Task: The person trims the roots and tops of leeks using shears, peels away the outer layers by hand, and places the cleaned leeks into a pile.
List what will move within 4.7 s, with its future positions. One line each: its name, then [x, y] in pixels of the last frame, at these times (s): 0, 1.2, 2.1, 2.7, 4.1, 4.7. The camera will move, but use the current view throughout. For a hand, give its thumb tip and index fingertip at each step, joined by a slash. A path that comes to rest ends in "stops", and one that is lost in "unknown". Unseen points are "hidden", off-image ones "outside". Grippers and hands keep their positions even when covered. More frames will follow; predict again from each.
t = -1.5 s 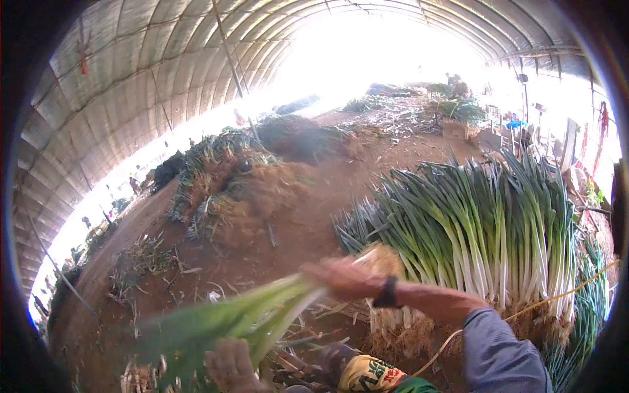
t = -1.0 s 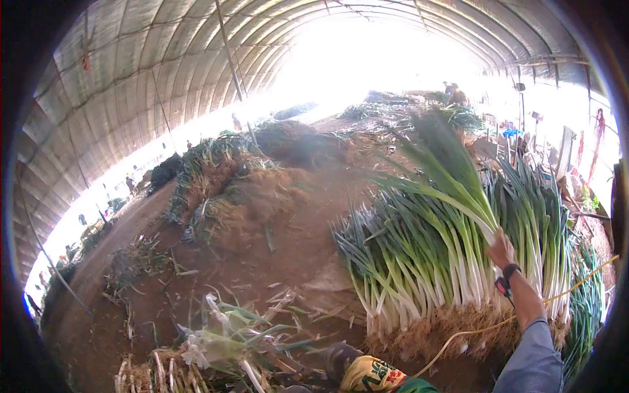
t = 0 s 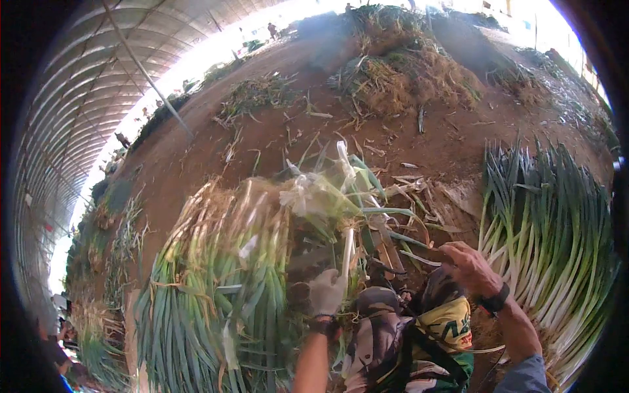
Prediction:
leek with white stalk: [347, 260] [314, 263] [331, 249] [578, 137] hidden hidden
left hand: [344, 278]/[335, 272] [324, 286]/[327, 279] [337, 303]/[335, 291] [322, 314]/[316, 304] [299, 256]/[295, 252] [333, 266]/[337, 264]
right hand: [447, 268]/[444, 250] [349, 244]/[348, 203] [355, 230]/[352, 228] [574, 150]/[576, 142] [468, 259]/[463, 245] [422, 269]/[416, 256]

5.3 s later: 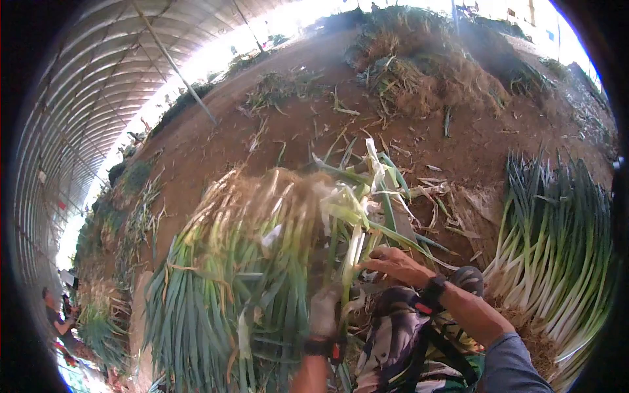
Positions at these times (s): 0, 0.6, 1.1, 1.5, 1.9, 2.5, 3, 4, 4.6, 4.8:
leek with loose outer skin: [351, 260] [344, 258] [331, 272] [339, 282] [347, 300] [328, 301] [344, 307] [305, 298] [375, 261] [416, 227]
left hand: [339, 291]/[346, 288] [349, 320]/[342, 299] [339, 295]/[340, 293] [344, 315]/[347, 311] [343, 342]/[346, 340] [331, 340]/[335, 342] [344, 352]/[345, 353] [318, 339]/[328, 331] [363, 314]/[361, 302] [355, 317]/[350, 307]
right hand: [369, 266]/[367, 265] [357, 269]/[346, 260] [358, 264]/[349, 260] [364, 259]/[358, 215] [379, 191]/[377, 194] [338, 266]/[326, 232] [388, 195]/[384, 188] [407, 206]/[393, 189] [388, 249]/[388, 247] [467, 206]/[466, 198]

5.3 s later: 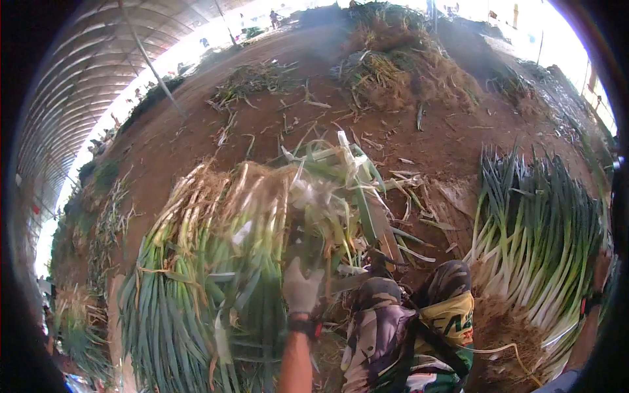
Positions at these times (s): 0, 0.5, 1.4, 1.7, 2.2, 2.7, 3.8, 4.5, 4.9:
clump of leek peelings: [324, 211] [328, 203] [317, 144] [327, 156] [327, 156] [327, 156] hidden hidden hidden
dark metal shears: [381, 259] [381, 259] [378, 217] [366, 246] [372, 240] [376, 229] [372, 235] [365, 238] [369, 234]
leek with curved stalk: hidden hidden hidden hidden [284, 213] [302, 221] [330, 216] [334, 203] [344, 210]
thick leek: hidden hidden hidden hidden [272, 214] [289, 220] [316, 226] [325, 219] [311, 238]
slender leek: hidden hidden hidden hidden hidden hidden [298, 229] [299, 212] [283, 230]
left hand: [320, 272]/[298, 259] [350, 259]/[328, 250] [283, 162]/[282, 153] [269, 244]/[252, 235] [279, 261]/[250, 250] [314, 263]/[293, 253] [299, 265]/[285, 255] [303, 258]/[293, 251] [287, 267]/[270, 257]
right hand: [590, 241]/[596, 232] [419, 284]/[417, 247] [386, 236]/[392, 217] [378, 260]/[377, 240] [382, 263]/[381, 239] [382, 248]/[379, 234] [377, 259]/[376, 237] [369, 259]/[373, 236] [375, 258]/[379, 244]

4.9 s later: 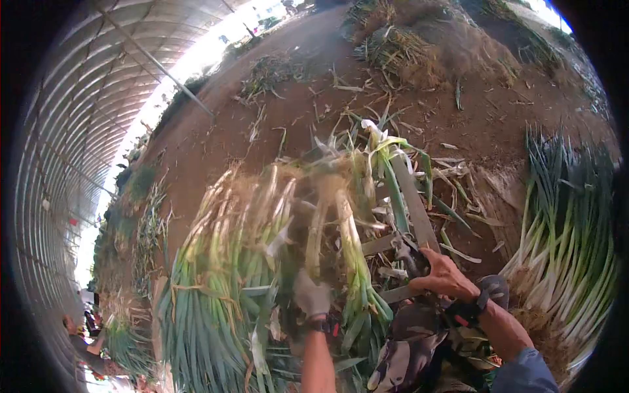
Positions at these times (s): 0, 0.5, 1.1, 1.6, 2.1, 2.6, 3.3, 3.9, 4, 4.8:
dark metal shears: [410, 254] [413, 256] [418, 256] [422, 294] [415, 276] [394, 241] [416, 266] [388, 309] [386, 309] [357, 259]
leek with curved stalk: [356, 246] [356, 246] [356, 246] [370, 256] [373, 250] [367, 239] [363, 236] [361, 254] stops
thick leek: [348, 248] [359, 247] [333, 236] [332, 247] [332, 247] [332, 247] [332, 247] [332, 247] [332, 247] [332, 257]
slender leek: [314, 248] [317, 264] stops
left hand: [323, 281]/[304, 271] [371, 280]/[357, 271] [347, 269]/[331, 261] [376, 293]/[370, 283] [361, 270]/[355, 268] [381, 276]/[365, 264] [375, 273]/[368, 269] [334, 296]/[323, 285] [333, 293]/[323, 283] [345, 298]/[334, 293]
right hand: [414, 284]/[420, 263] [420, 287]/[424, 254] [422, 285]/[426, 250] [438, 318]/[431, 288] [426, 300]/[431, 275] [404, 261]/[412, 242] [426, 290]/[424, 257] [406, 328]/[403, 304] [404, 325]/[400, 301] [367, 276]/[374, 255]

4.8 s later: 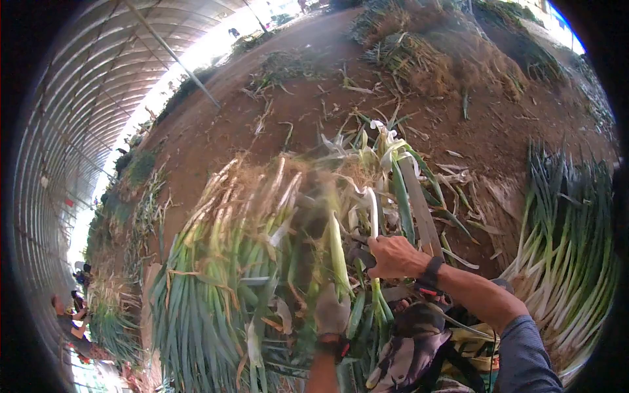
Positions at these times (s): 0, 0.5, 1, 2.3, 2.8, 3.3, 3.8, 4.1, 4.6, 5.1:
dark metal shears: [363, 253] [392, 278] [394, 297] [389, 271] [374, 293] [380, 297] [367, 291] [354, 282] [365, 261] [358, 298]
thick leek: [337, 251] [350, 245] [347, 247] [359, 240] stops
left hand: [347, 292]/[336, 287] [361, 292]/[347, 286] [347, 285]/[340, 285] [367, 280]/[356, 280] [341, 285]/[322, 269] [288, 240]/[285, 233] [318, 289]/[306, 280] [330, 296]/[312, 285] [311, 244]/[310, 240] [299, 270]/[295, 260]
right hand: [372, 271]/[380, 250] [406, 299]/[404, 276] [413, 317]/[416, 296] [404, 291]/[409, 267] [392, 314]/[400, 293] [398, 315]/[402, 294] [382, 311]/[391, 293] [369, 303]/[377, 284] [376, 284]/[386, 266] [376, 314]/[381, 295]

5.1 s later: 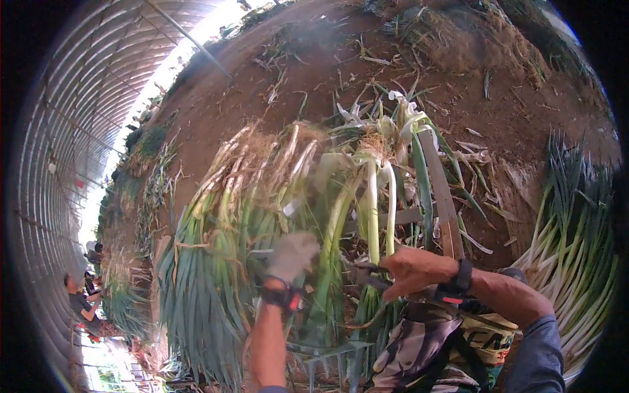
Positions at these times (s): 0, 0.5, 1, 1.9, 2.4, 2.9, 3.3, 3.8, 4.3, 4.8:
dark metal shears: [372, 276] [363, 254] [371, 271] [374, 301] [375, 306] [380, 296] [380, 282] [376, 256] [373, 221] [396, 254]
slender leek: [335, 226] [335, 226] [331, 218] [339, 231] [345, 233] [346, 236] [350, 232] [349, 231] [339, 229] [342, 235]
left hand: [311, 243]/[307, 233] [332, 267]/[319, 256] [325, 260]/[319, 257] [338, 277]/[326, 260] [341, 281]/[330, 262] [342, 281]/[333, 264] [348, 276]/[340, 267] [352, 271]/[343, 267] [338, 270]/[334, 262] [360, 286]/[351, 282]
right hand: [391, 295]/[397, 275] [375, 276]/[388, 262] [386, 291]/[396, 271] [392, 324]/[399, 299] [393, 329]/[404, 305] [396, 320]/[405, 296] [395, 306]/[406, 284] [391, 283]/[401, 260] [384, 245]/[397, 232] [409, 281]/[420, 257]

